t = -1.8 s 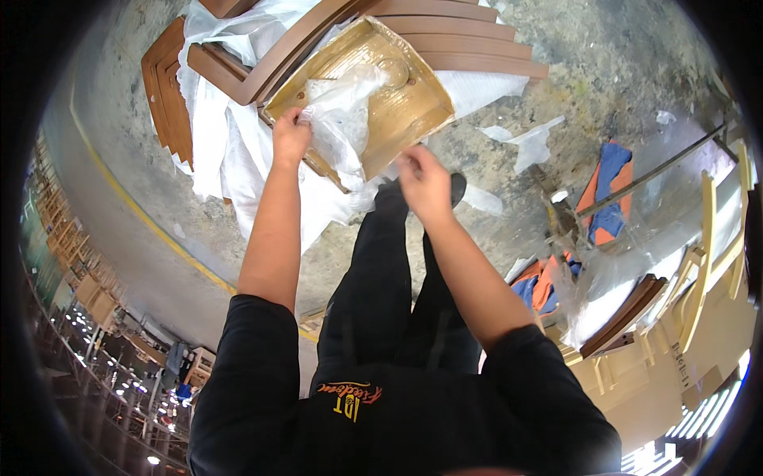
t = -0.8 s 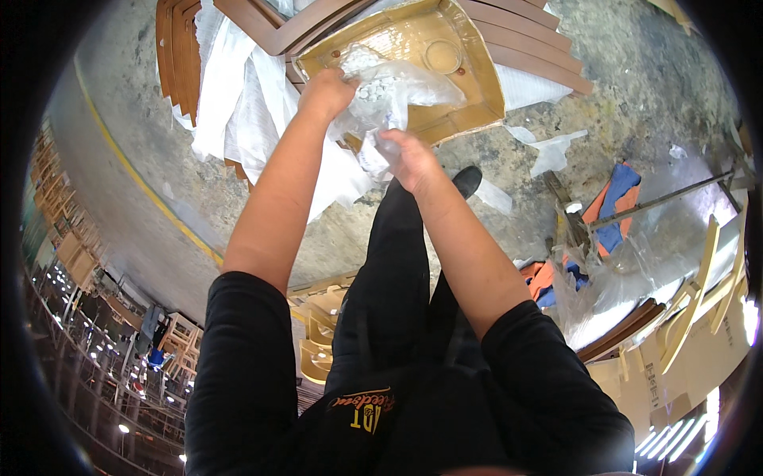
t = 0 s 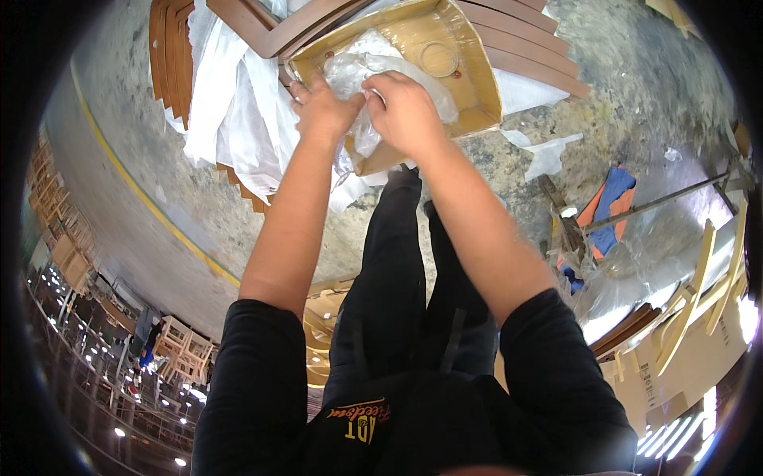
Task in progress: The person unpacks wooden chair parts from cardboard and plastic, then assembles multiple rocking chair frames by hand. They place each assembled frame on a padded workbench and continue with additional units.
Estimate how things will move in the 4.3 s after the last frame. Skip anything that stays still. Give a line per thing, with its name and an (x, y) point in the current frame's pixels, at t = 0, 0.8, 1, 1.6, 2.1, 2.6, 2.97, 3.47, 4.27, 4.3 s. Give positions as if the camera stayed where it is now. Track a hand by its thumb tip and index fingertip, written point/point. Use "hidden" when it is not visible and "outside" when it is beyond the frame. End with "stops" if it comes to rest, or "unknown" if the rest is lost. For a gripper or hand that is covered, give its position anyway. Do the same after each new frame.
clear plastic bag of hardware: (364, 81) (351, 64) (321, 66) (366, 77) (366, 77) (366, 77) (366, 77) (366, 77) hidden hidden
mallet with white handle: hidden hidden hidden (636, 332) (636, 332) (636, 332) (636, 332) (635, 332) (623, 361) (626, 360)
thin black rod tool: hidden hidden hidden (635, 352) (620, 325) (623, 321) (623, 320) (622, 318) (636, 347) (636, 347)
left hand: (354, 95)/(313, 71) (327, 51)/(308, 39) (291, 62)/(285, 48) (529, 174)/(534, 163) (628, 327)/(627, 322) (642, 305)/(649, 301) (642, 309)/(651, 307) (645, 321)/(651, 320) (627, 365)/(634, 353) (624, 372)/(629, 359)
right hand: (363, 98)/(367, 89) (353, 84)/(377, 61) (342, 88)/(360, 63) (581, 306)/(577, 303) (612, 329)/(616, 327) (615, 327)/(616, 327) (614, 328)/(616, 327) (613, 328)/(614, 327) (632, 364)/(632, 353) (633, 364)/(633, 353)

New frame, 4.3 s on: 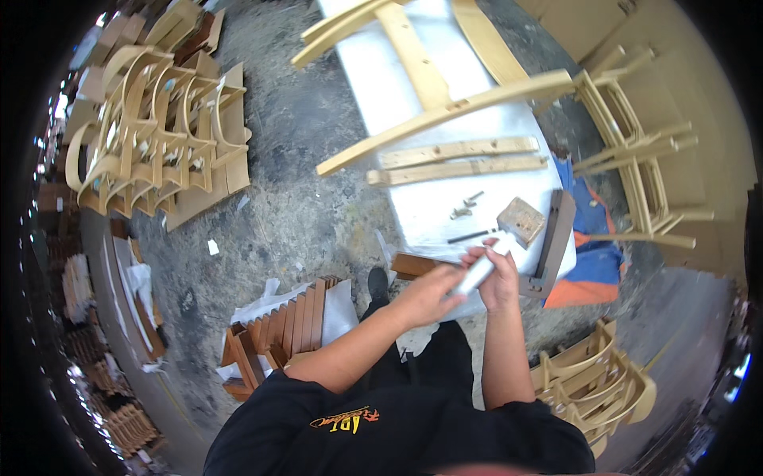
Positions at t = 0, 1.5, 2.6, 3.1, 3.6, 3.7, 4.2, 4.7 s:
left hand: (463, 297)/(466, 273) (87, 85)/(92, 73) unknown
right hand: (489, 246)/(486, 236) outside unknown

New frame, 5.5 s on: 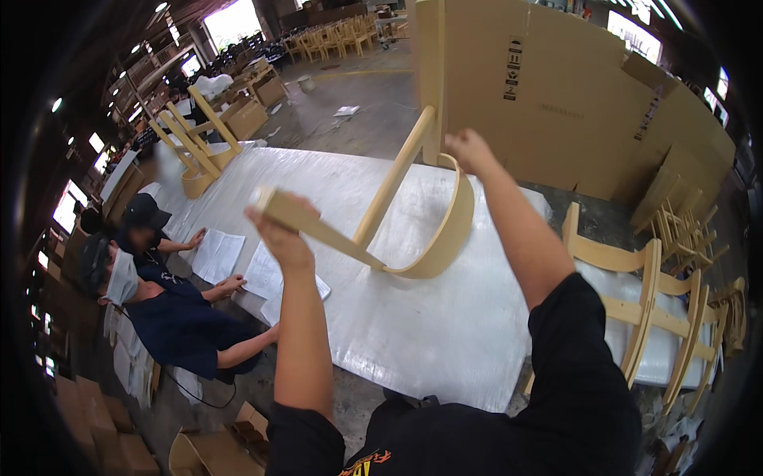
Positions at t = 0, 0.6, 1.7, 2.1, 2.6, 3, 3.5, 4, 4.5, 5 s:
light wooden chair back frame: (393, 178) (343, 150) (284, 144) stops
light wooden chair back frame: (620, 309) (620, 309) (598, 301) (600, 300) (596, 292) (561, 286) (494, 174) (416, 143) (410, 144) (413, 149)
left hand: (243, 216)/(281, 203) (241, 94)/(256, 98) (220, 131)/(219, 134) (388, 327)/(389, 328) (420, 365)/(421, 366) (465, 289)/(463, 270) (471, 262)/(448, 224) (421, 256)/(421, 255) (398, 221)/(400, 221) (404, 225)/(385, 213)
right hand: (431, 144)/(445, 140) (383, 211)/(411, 210) (529, 337)/(541, 337) (549, 331)/(553, 326) (562, 346)/(558, 340) (532, 391)/(533, 372) (532, 235)/(527, 218) (411, 231)/(410, 228) (457, 370)/(459, 374) (450, 277)/(475, 271)

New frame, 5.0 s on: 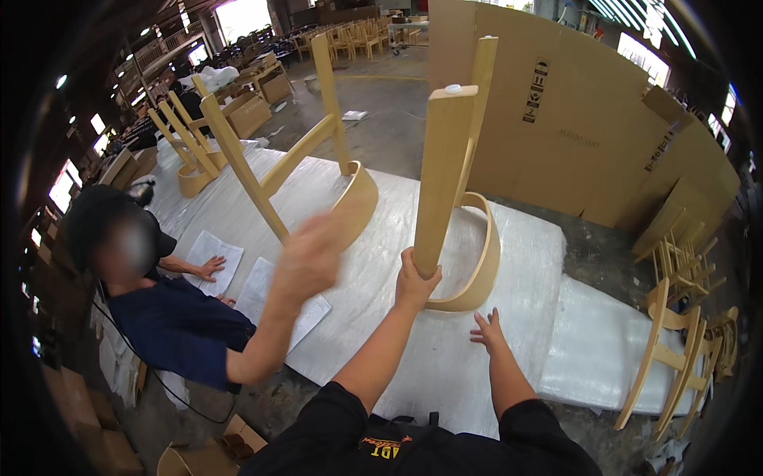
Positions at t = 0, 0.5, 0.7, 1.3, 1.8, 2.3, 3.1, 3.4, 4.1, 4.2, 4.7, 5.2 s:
light wooden chair back frame: (459, 178) (380, 180) (359, 170) (340, 160) (344, 156) stops
light wooden chair back frame: (668, 355) (668, 355) (668, 355) (668, 355) (678, 356) (670, 374) (659, 318) (600, 267) (582, 304) (582, 297) (483, 195) (414, 160)
left hand: (441, 262)/(421, 247) (357, 235)/(332, 216) (340, 226)/(316, 207) (307, 213)/(286, 209) (477, 393)/(477, 381) (630, 367)/(635, 356) (608, 392)/(601, 375) (573, 383)/(570, 363) (528, 369)/(517, 361) (527, 368)/(512, 357) (444, 258)/(434, 260) (375, 229)/(380, 236)
right hand: (473, 313)/(496, 306) (404, 270)/(434, 262) (389, 259)/(420, 250) (433, 280)/(430, 285) (629, 390)/(639, 392) (597, 425)/(604, 418) unknown

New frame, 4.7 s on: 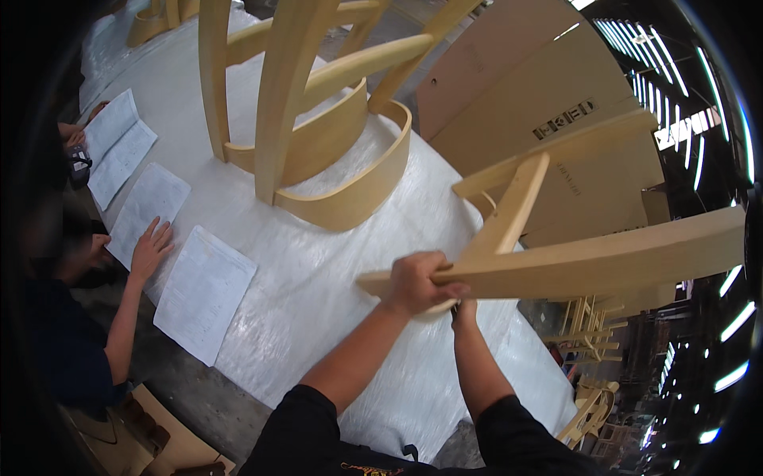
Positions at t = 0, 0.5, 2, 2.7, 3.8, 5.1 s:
light wooden chair back frame: (510, 212) (447, 120) hidden hidden (392, 100) (392, 100)
light wooden chair back frame: (587, 419) (587, 419) (587, 419) (576, 431) (584, 448) (554, 406)
left hand: (469, 290)/(433, 272) (385, 205)/(367, 205) (515, 433)/(516, 429) (565, 431)/(566, 419) (563, 449)/(552, 445) (600, 428)/(601, 412)
right hand: (463, 276)/(454, 273) (433, 221)/(426, 223) outside outside outside (531, 393)/(516, 394)

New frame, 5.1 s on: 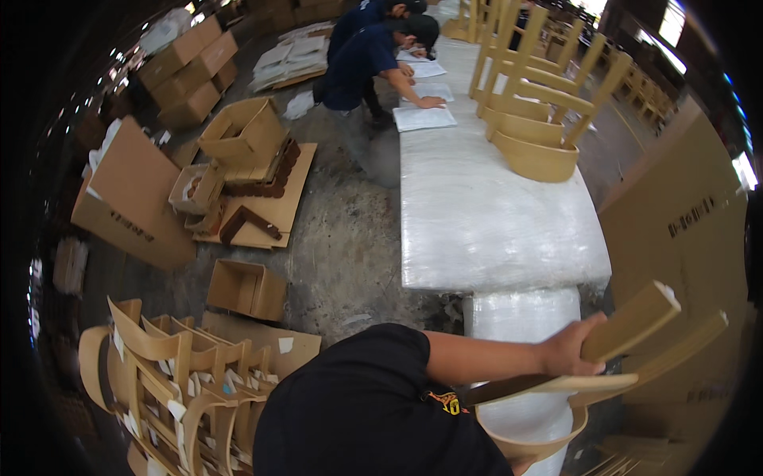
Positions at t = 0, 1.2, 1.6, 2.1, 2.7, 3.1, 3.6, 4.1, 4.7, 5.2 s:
light wooden chair back frame: (554, 384) (597, 162) (598, 135) (589, 126) (591, 122) (591, 122) (591, 122) (591, 122) hidden hidden
left hand: (601, 372)/(613, 331) (549, 95)/(545, 89) (566, 78)/(559, 74) (562, 67)/(552, 66) (483, 206)/(471, 184) (377, 287)/(366, 291) (362, 309)/(367, 315) (305, 413)/(316, 414) (183, 417)/(191, 414) (173, 464)/(174, 472)
right hand: (528, 425)/(513, 423) (546, 247)/(553, 264) (557, 205)/(572, 225) (552, 187)/(569, 209) (508, 244)/(527, 237) (497, 252)/(518, 242) (496, 237)/(514, 223) (420, 268)/(432, 257) (284, 298)/(292, 301) (166, 378)/(168, 371)

